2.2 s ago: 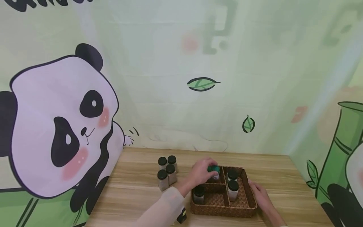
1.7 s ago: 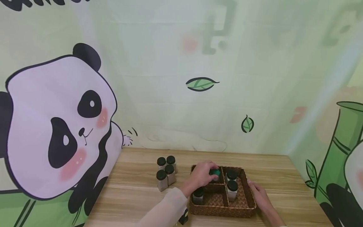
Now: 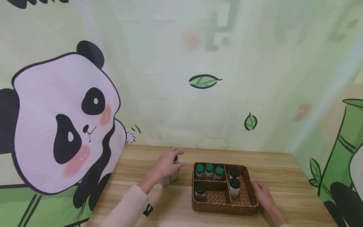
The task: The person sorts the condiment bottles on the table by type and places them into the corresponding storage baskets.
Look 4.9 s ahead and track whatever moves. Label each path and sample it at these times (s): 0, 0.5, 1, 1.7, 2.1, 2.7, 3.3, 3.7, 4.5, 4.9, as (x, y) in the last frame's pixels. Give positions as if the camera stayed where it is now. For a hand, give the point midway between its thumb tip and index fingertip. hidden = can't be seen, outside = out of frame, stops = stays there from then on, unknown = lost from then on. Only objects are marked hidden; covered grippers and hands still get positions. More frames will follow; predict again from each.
black-capped spice bottle: (165, 182) (165, 182) (165, 178) (165, 178) (164, 177) (175, 179) (205, 179) (216, 186) (211, 192) (211, 192)
left hand: (183, 155) (172, 159) (169, 163) (168, 165) (166, 167) (177, 168) (206, 168) (216, 175) (212, 183) (211, 183)

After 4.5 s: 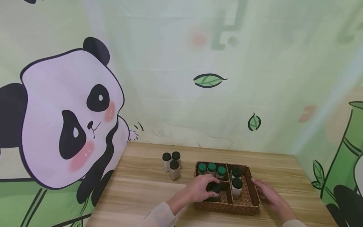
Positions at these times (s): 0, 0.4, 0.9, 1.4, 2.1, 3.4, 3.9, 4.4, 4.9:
black-capped spice bottle: (175, 170) (175, 170) (175, 170) (175, 170) (176, 172) (219, 176) (225, 188) (224, 192) (223, 193)
left hand: (215, 182) (214, 183) (200, 168) (177, 157) (177, 162) (218, 164) (223, 177) (223, 184) (201, 161)

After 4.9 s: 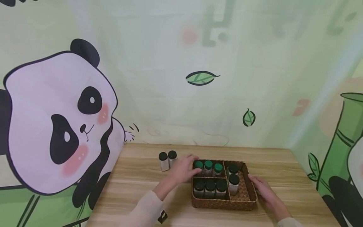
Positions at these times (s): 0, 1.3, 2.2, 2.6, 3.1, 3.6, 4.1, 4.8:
black-capped bottle of white seasoning: (164, 161) hidden (165, 168) (166, 169) (173, 162) (199, 156) (217, 158) (232, 160)
left hand: (197, 159) (173, 154) (166, 158) (166, 159) (173, 151) (197, 145) (215, 148) (229, 148)

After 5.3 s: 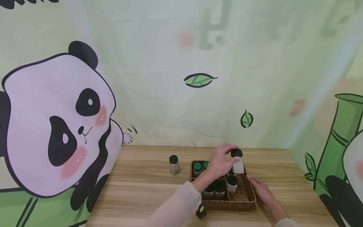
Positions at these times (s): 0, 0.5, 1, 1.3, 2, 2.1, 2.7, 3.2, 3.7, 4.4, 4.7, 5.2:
black-capped bottle of white seasoning: (238, 161) (241, 162) (240, 166) (238, 170) (240, 173) stops
black-capped bottle of pale seasoning: (174, 165) (174, 165) (174, 165) (174, 165) (174, 165) (174, 165) (174, 164) (175, 164) (174, 164) (183, 157) (201, 160) (236, 172)
left hand: (233, 149) (237, 150) (236, 155) (235, 160) (233, 162) (230, 159) (193, 147) (177, 154) (176, 155) (183, 149) (200, 151) (232, 161)

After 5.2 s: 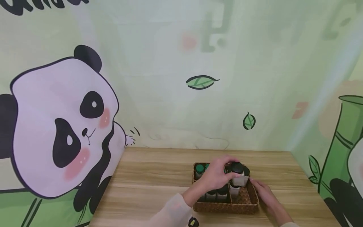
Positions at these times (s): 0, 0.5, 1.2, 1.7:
black-capped bottle of pale seasoning: (238, 175) (246, 181) (246, 187) (245, 187)
left hand: (234, 163) (243, 171) (242, 177) (241, 177)

